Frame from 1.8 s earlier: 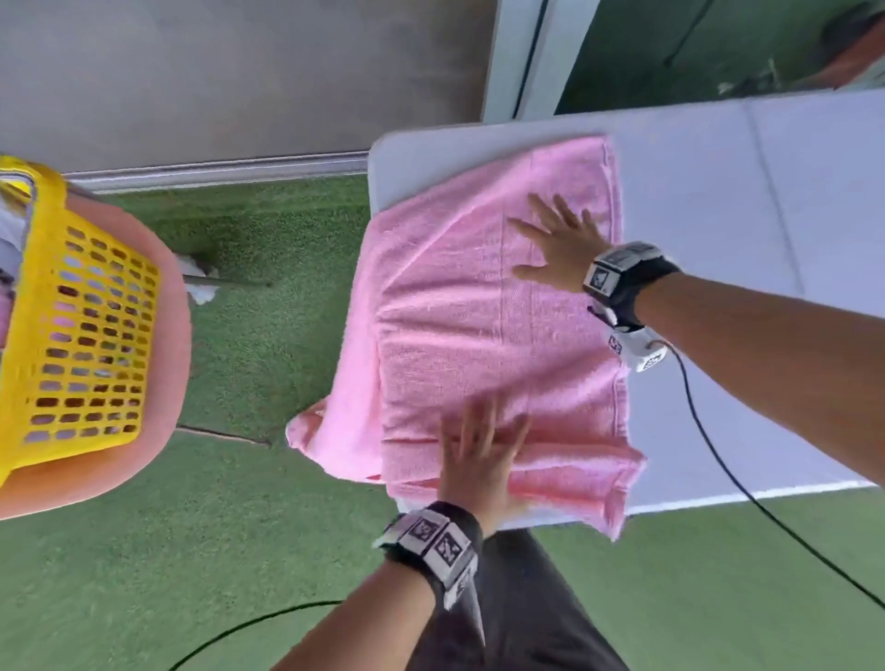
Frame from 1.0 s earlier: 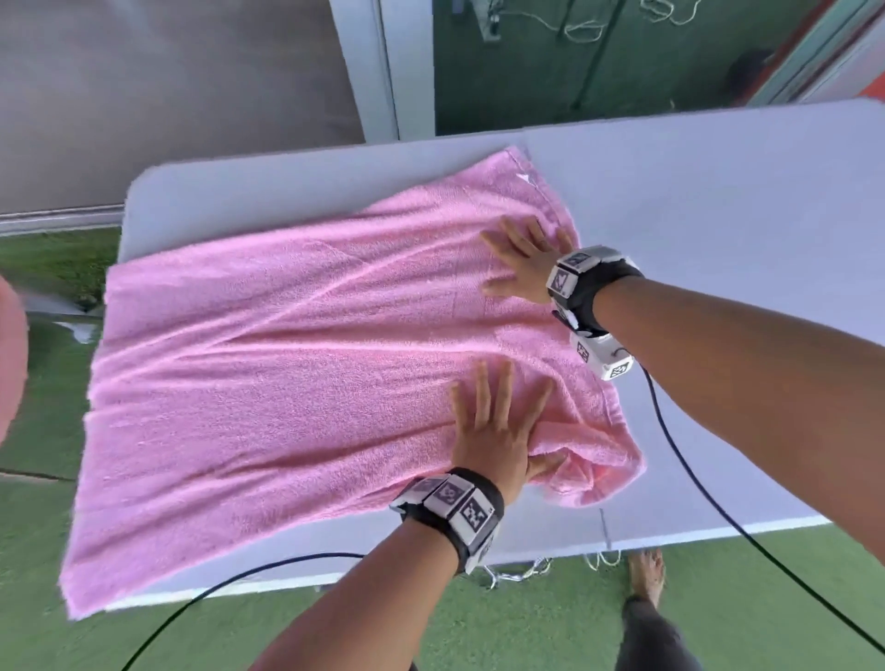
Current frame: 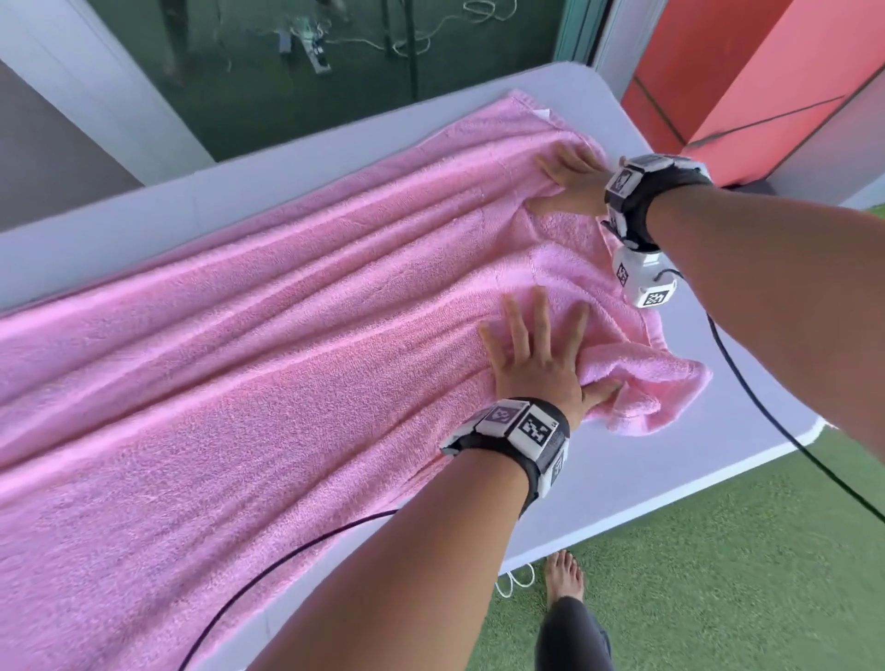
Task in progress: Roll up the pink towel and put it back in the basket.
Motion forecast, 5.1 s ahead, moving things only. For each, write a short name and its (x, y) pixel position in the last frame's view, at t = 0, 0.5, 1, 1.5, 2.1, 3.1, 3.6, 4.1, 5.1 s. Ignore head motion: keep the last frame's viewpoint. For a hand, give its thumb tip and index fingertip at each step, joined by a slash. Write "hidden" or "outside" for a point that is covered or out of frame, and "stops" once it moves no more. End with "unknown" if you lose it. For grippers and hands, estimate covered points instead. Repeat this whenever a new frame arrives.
large pink towel: (277, 374) (309, 357) (234, 419) (216, 457) (239, 544) (64, 553) outside stops
left hand: (616, 377)/(578, 305) (661, 333)/(614, 261) (490, 472)/(487, 432) (488, 461)/(498, 463) (612, 646)/(619, 597) outside unknown
right hand: (530, 204)/(541, 159) (576, 177)/(580, 146) (636, 391)/(604, 356) (704, 402)/(685, 397) (801, 558)/(754, 503) outside unknown

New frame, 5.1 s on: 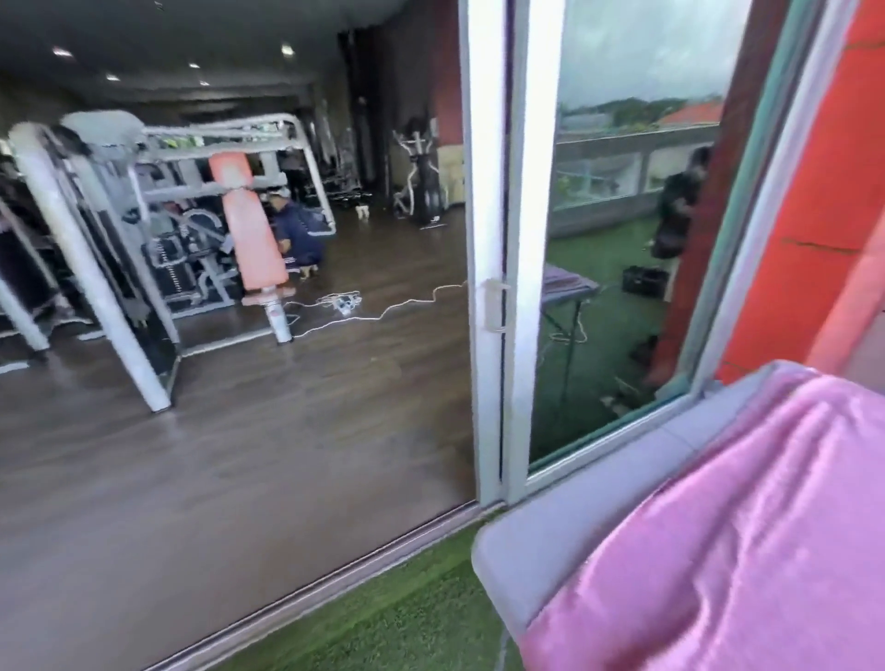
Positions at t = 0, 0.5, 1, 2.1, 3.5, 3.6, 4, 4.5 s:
large pink towel: (754, 546) (754, 546) (754, 546) (692, 524) (770, 588) (767, 588) (763, 594) (763, 594)

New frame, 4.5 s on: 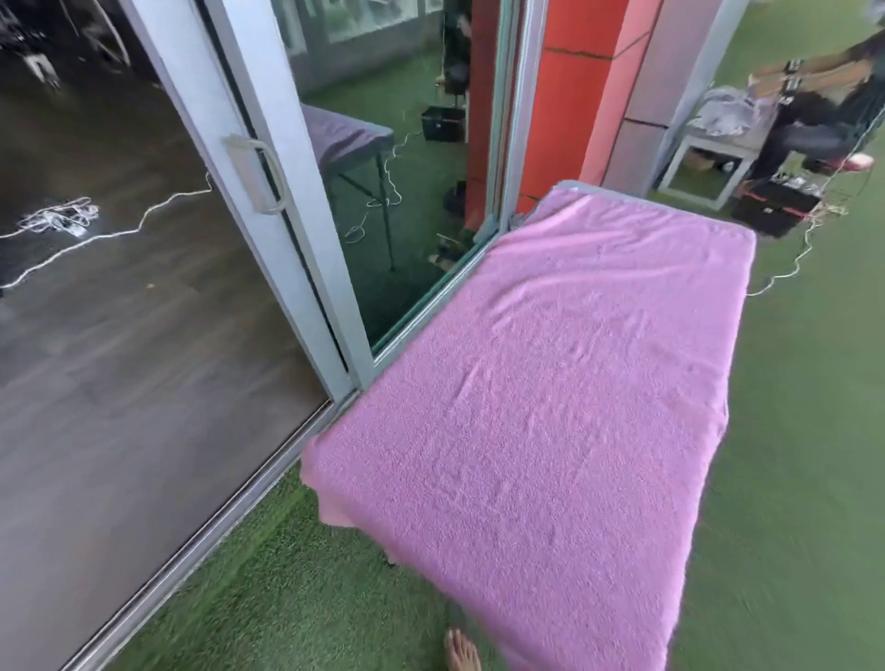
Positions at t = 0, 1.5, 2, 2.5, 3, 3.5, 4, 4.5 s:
large pink towel: (567, 387) (567, 387) (567, 387) (567, 387) (567, 387) (593, 314) (626, 225) (626, 226)

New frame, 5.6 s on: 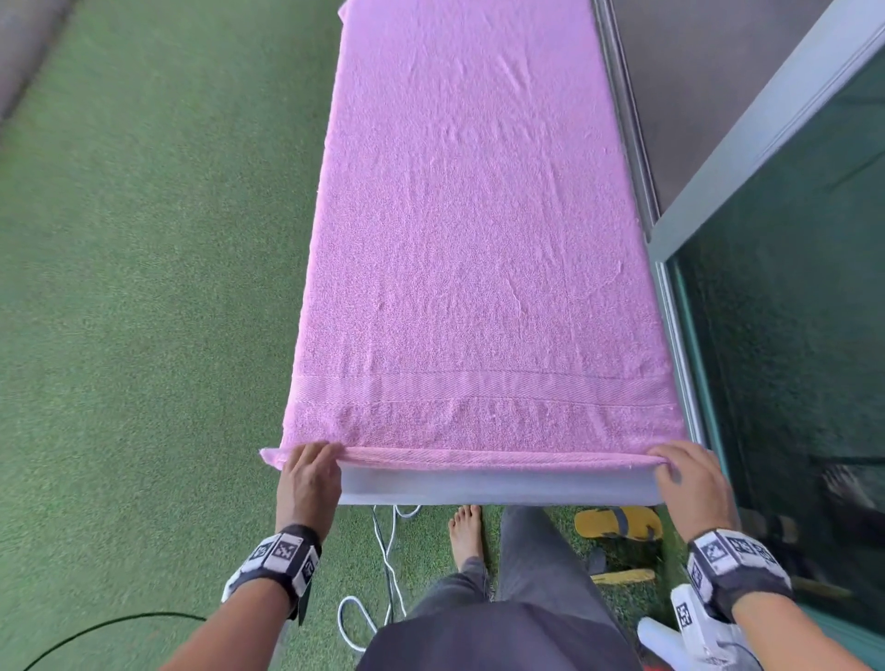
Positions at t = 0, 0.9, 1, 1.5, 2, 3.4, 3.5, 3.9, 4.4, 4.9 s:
large pink towel: (481, 228) (482, 231) (485, 230) (481, 236) (479, 229) (479, 242) (474, 247) (475, 240) (473, 246) (479, 239)
left hand: (333, 462)/(341, 455) (319, 452)/(335, 444) (326, 445)/(335, 452) (322, 467)/(333, 442) (315, 438)/(320, 418) (334, 449)/(337, 463) (329, 457)/(330, 461) (330, 485)/(345, 457) (317, 462)/(330, 448) (336, 465)/(345, 463)
right hand: (666, 473)/(651, 459) (667, 455)/(653, 448) (664, 453)/(654, 460) (657, 478)/(648, 453) (664, 443)/(656, 427) (646, 470)/(640, 473) (648, 467)/(646, 466) (643, 472)/(628, 448) (657, 464)/(646, 447) (646, 478)/(632, 456)

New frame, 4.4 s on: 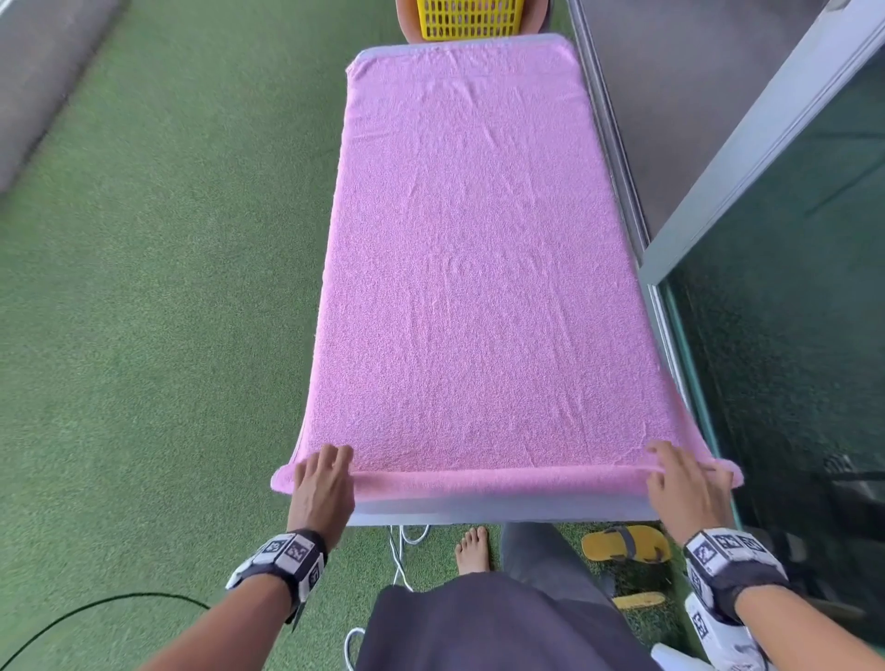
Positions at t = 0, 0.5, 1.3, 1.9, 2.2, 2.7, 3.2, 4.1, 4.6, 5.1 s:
large pink towel: (477, 277) (482, 270) (480, 256) (482, 265) (483, 264) (483, 265) (484, 267) (488, 295) (488, 301) (487, 316)
left hand: (333, 483)/(346, 470) (351, 486)/(359, 484) (352, 441)/(359, 423) (376, 483)/(365, 443) (354, 434)/(364, 414) (351, 446)/(364, 415) (363, 437)/(372, 407) (376, 441)/(378, 432) (371, 449)/(376, 423) (369, 499)/(390, 485)
right hand: (657, 478)/(646, 462) (647, 493)/(633, 471) (633, 436)/(625, 418) (610, 469)/(606, 424) (623, 432)/(611, 415) (617, 414)/(612, 382) (603, 424)/(603, 392) (612, 427)/(605, 405) (617, 430)/(606, 410) (633, 489)/(603, 461)

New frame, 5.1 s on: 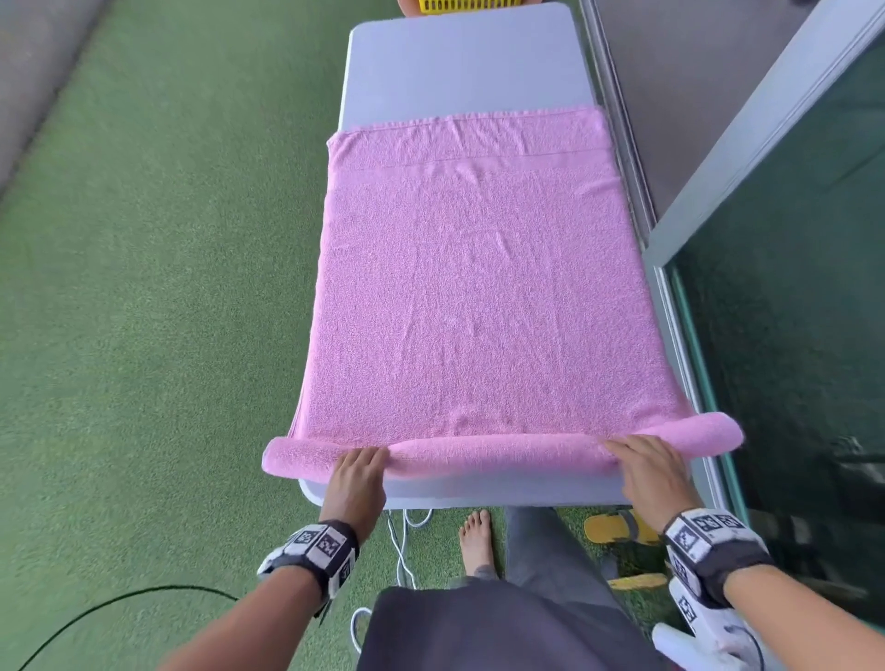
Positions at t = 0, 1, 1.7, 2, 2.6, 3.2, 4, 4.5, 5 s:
large pink towel: (484, 297) (485, 301) (483, 290) (488, 304) (491, 313) (489, 307) (488, 295) (487, 296) (492, 353)
left hand: (366, 484)/(387, 470) (367, 480)/(389, 465) (371, 479)/(381, 434) (367, 476)/(388, 447) (381, 457)/(389, 442) (369, 462)/(392, 440) (375, 442)/(386, 410) (369, 433)/(388, 402) (369, 509)/(389, 485)
right hand: (633, 473)/(604, 445) (634, 459)/(600, 431) (617, 468)/(606, 423) (622, 470)/(606, 436) (620, 447)/(608, 431) (627, 456)/(607, 433) (622, 420)/(611, 404) (608, 450)/(601, 405) (628, 510)/(613, 468)

